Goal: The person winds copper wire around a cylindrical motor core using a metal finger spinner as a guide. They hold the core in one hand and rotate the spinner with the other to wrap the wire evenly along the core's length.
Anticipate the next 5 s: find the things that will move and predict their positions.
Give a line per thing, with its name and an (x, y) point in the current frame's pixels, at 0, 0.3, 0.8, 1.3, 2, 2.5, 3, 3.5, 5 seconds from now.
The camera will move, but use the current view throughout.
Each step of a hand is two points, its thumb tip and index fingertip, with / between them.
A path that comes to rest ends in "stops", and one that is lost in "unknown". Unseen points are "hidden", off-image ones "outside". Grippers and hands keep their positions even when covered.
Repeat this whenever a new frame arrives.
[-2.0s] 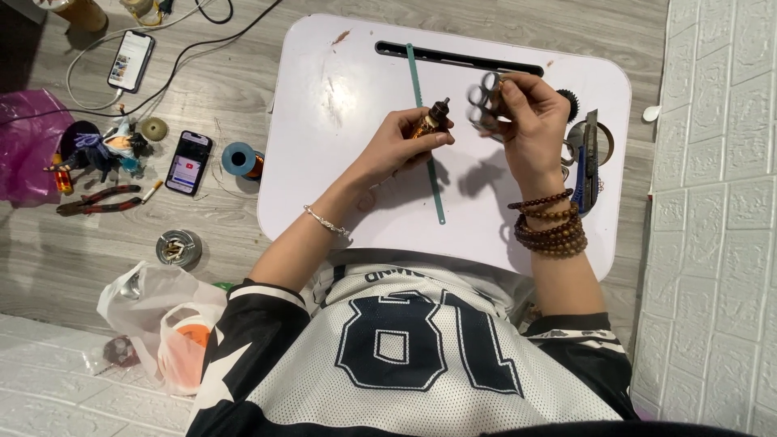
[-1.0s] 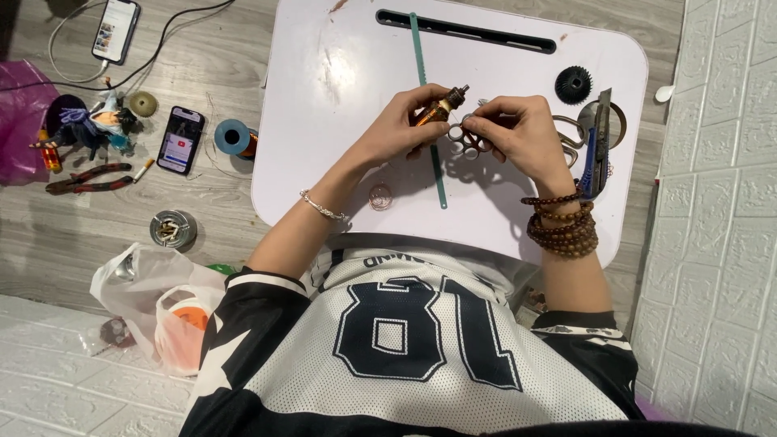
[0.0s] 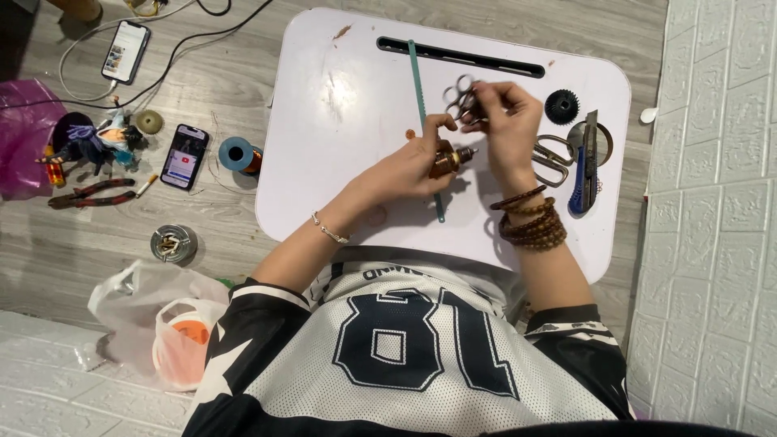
cylindrical motor core with copper windings: (443, 163) (443, 168) (442, 166) (419, 118) (460, 188) (437, 158) (449, 188) (448, 188) (437, 159)
metal finger spinner with rings: (465, 102) (492, 91) (502, 90) (470, 183) (477, 123) (471, 203) (462, 166) (467, 149) (459, 187)
left hand: (448, 173)/(456, 130) (456, 179)/(454, 157) (453, 179)/(452, 155) (436, 125)/(430, 108) (466, 196)/(469, 181) (451, 172)/(447, 147) (459, 205)/(460, 177) (452, 207)/(449, 180) (437, 155)/(442, 153)
right hand: (481, 80)/(478, 91) (510, 75)/(501, 80) (524, 71)/(519, 79) (470, 171)/(468, 171) (494, 103)/(488, 111) (476, 182)/(475, 185) (470, 153)/(473, 152) (479, 133)/(477, 133) (467, 167)/(468, 169)

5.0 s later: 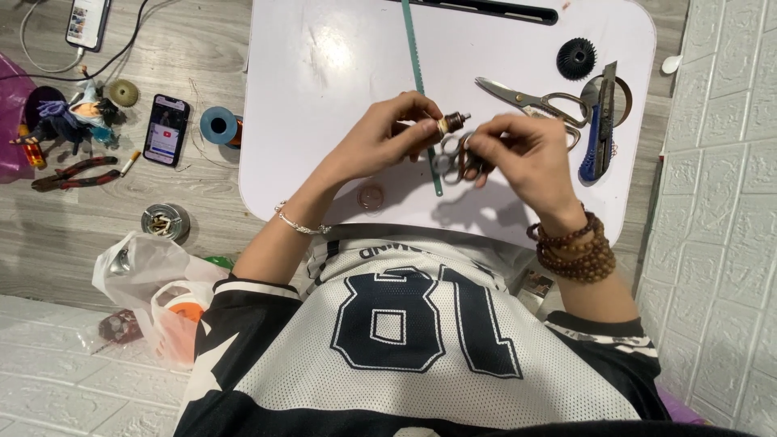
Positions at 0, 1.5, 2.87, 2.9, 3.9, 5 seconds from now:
cylindrical motor core with copper windings: (435, 127) (433, 161) (420, 123) (419, 119) (422, 139) (420, 140)
metal finger spinner with rings: (459, 159) (462, 122) (442, 171) (440, 173) (429, 177) (422, 173)
left hand: (434, 123)/(440, 120) (432, 173)/(439, 151) (415, 129)/(422, 110) (412, 121)/(419, 103) (413, 137)/(421, 124) (415, 143)/(413, 129)
right hand: (467, 136)/(470, 139) (478, 99)/(476, 106) (450, 150)/(451, 151) (448, 157)/(449, 158) (436, 164)/(436, 166) (433, 162)/(435, 160)

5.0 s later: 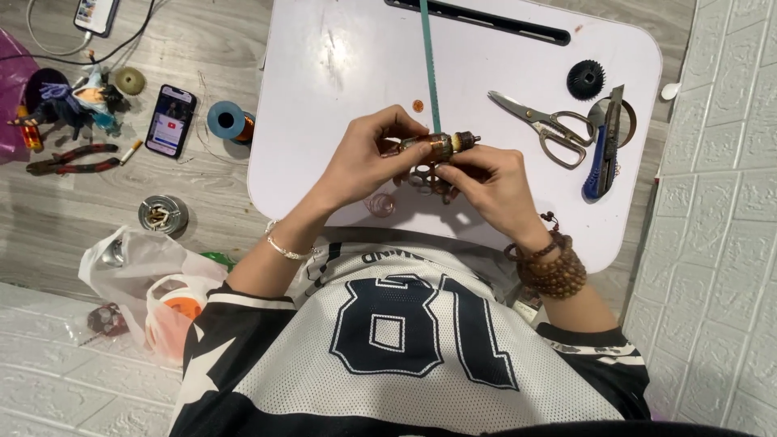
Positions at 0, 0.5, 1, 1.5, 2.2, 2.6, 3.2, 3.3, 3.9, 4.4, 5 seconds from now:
cylindrical motor core with copper windings: (432, 146) (432, 162) (435, 172) (434, 164) (433, 154) (429, 132) (442, 147) (449, 170) (444, 174) (441, 128) (444, 187)
metal finger spinner with rings: (431, 178) (444, 153) (444, 142) (452, 133) (455, 138) (441, 187) (440, 185) (446, 190) (469, 150) (441, 176) (461, 132)
left hand: (427, 149)/(425, 135) (431, 171)/(428, 149) (434, 180)/(435, 156) (432, 173)/(428, 152) (427, 169)/(430, 143) (423, 137)/(424, 124) (419, 138)/(430, 130) (427, 161)/(439, 151) (441, 166)/(447, 167) (415, 112)/(442, 113) (438, 175)/(441, 183)
right hand: (442, 168)/(445, 166) (440, 146)/(441, 143) (456, 130)/(458, 128) (467, 119)/(466, 119) (469, 123)/(471, 124) (448, 174)/(450, 174) (443, 175)/(445, 174) (455, 165)/(457, 158) (485, 132)/(486, 133) (454, 162)/(452, 163) (477, 112)/(474, 120)

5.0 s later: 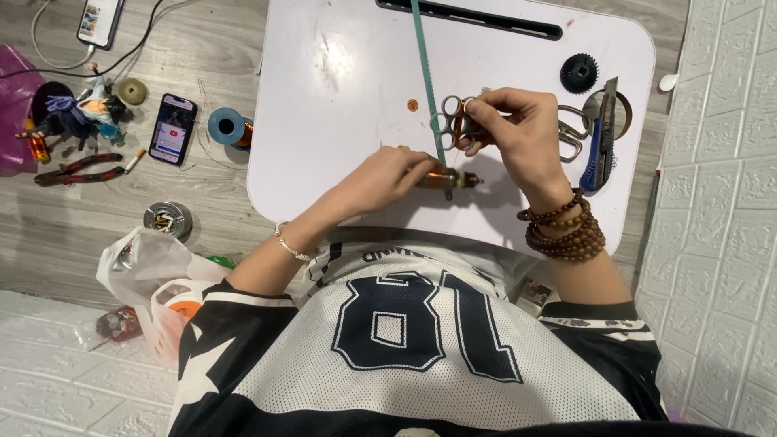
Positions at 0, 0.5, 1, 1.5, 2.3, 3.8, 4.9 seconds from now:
cylindrical motor core with copper windings: (441, 178) (417, 110) (442, 182) (428, 123) (432, 138) (438, 132) (438, 182)
metal finger spinner with rings: (455, 123) (439, 173) (450, 125) (438, 164) (432, 166) (445, 159) (449, 153)
left hand: (433, 166)/(437, 175) (397, 95)/(416, 99) (432, 165)/(436, 177) (406, 102)/(422, 122) (412, 114)/(426, 133) (430, 136)/(436, 124) (436, 198)/(429, 168)
right hand: (471, 102)/(468, 110) (446, 162)/(442, 156) (463, 103)/(459, 110) (444, 153)/(441, 155) (438, 154)/(438, 158) (448, 147)/(449, 151) (455, 140)/(456, 139)

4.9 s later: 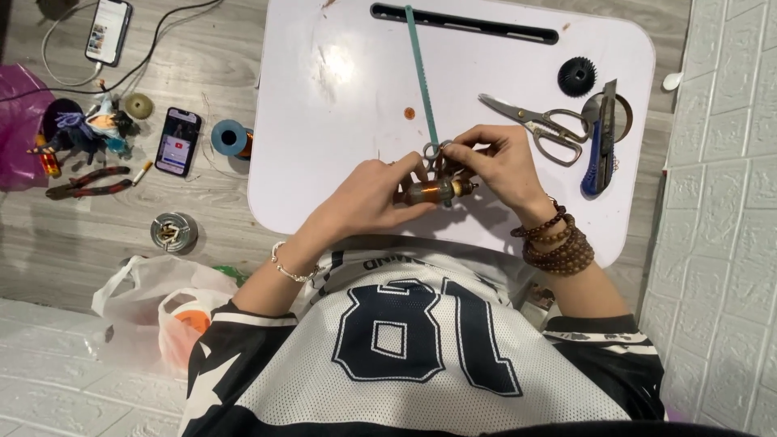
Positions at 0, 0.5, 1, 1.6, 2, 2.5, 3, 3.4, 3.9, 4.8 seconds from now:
cylindrical motor core with copper windings: (432, 191) (427, 190) (422, 191) (424, 195) (423, 195) (421, 196) (420, 203) (416, 209) (410, 205) (412, 213)
metal finger spinner with rings: (442, 161) (436, 156) (435, 161) (434, 163) (434, 163) (434, 164) (433, 164) (431, 168) (433, 177) (434, 176)
left hand: (431, 206)/(423, 177) (423, 201)/(418, 182) (420, 201)/(414, 182) (420, 206)/(416, 186) (418, 204)/(414, 186) (418, 204)/(412, 188) (419, 213)/(412, 196) (412, 216)/(406, 200) (403, 212)/(398, 195) (409, 225)/(406, 203)
right hand: (447, 149)/(449, 147) (448, 138)/(449, 140) (451, 144)/(452, 147) (448, 145)/(450, 147) (448, 144)/(451, 148) (449, 146)/(450, 149) (445, 148)/(446, 151) (438, 158)/(440, 156) (444, 174)/(440, 169) (449, 178)/(443, 174)

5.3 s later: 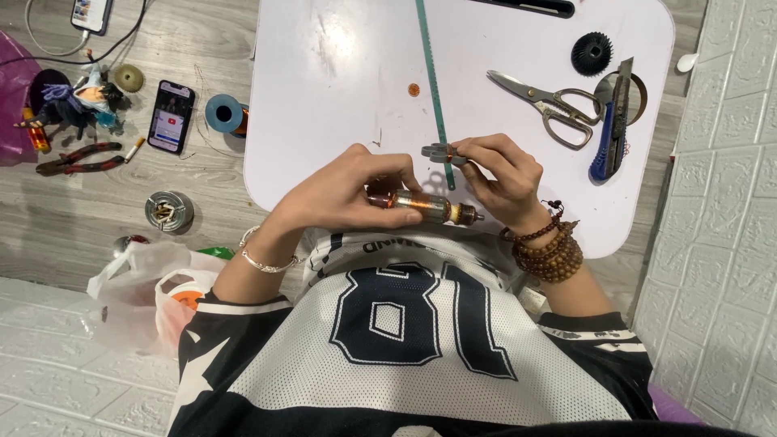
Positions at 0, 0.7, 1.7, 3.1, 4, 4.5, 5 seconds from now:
cylindrical motor core with copper windings: (422, 205) (429, 192) (431, 188) (408, 169) (433, 193) (409, 156) (424, 152)
metal finger spinner with rings: (444, 154) (451, 154) (440, 159) (436, 176) (442, 161) (440, 165) (430, 175)
left hand: (417, 218)/(414, 198) (427, 199)/(421, 184) (428, 193)/(419, 178) (415, 176)/(411, 167) (433, 200)/(426, 184) (423, 162)/(422, 152) (426, 152)/(425, 149)
right hand: (459, 152)/(457, 149) (465, 142)/(469, 143) (463, 142)/(464, 143) (453, 162)/(454, 163) (453, 146)/(455, 147) (457, 153)/(455, 156) (445, 164)/(443, 166)

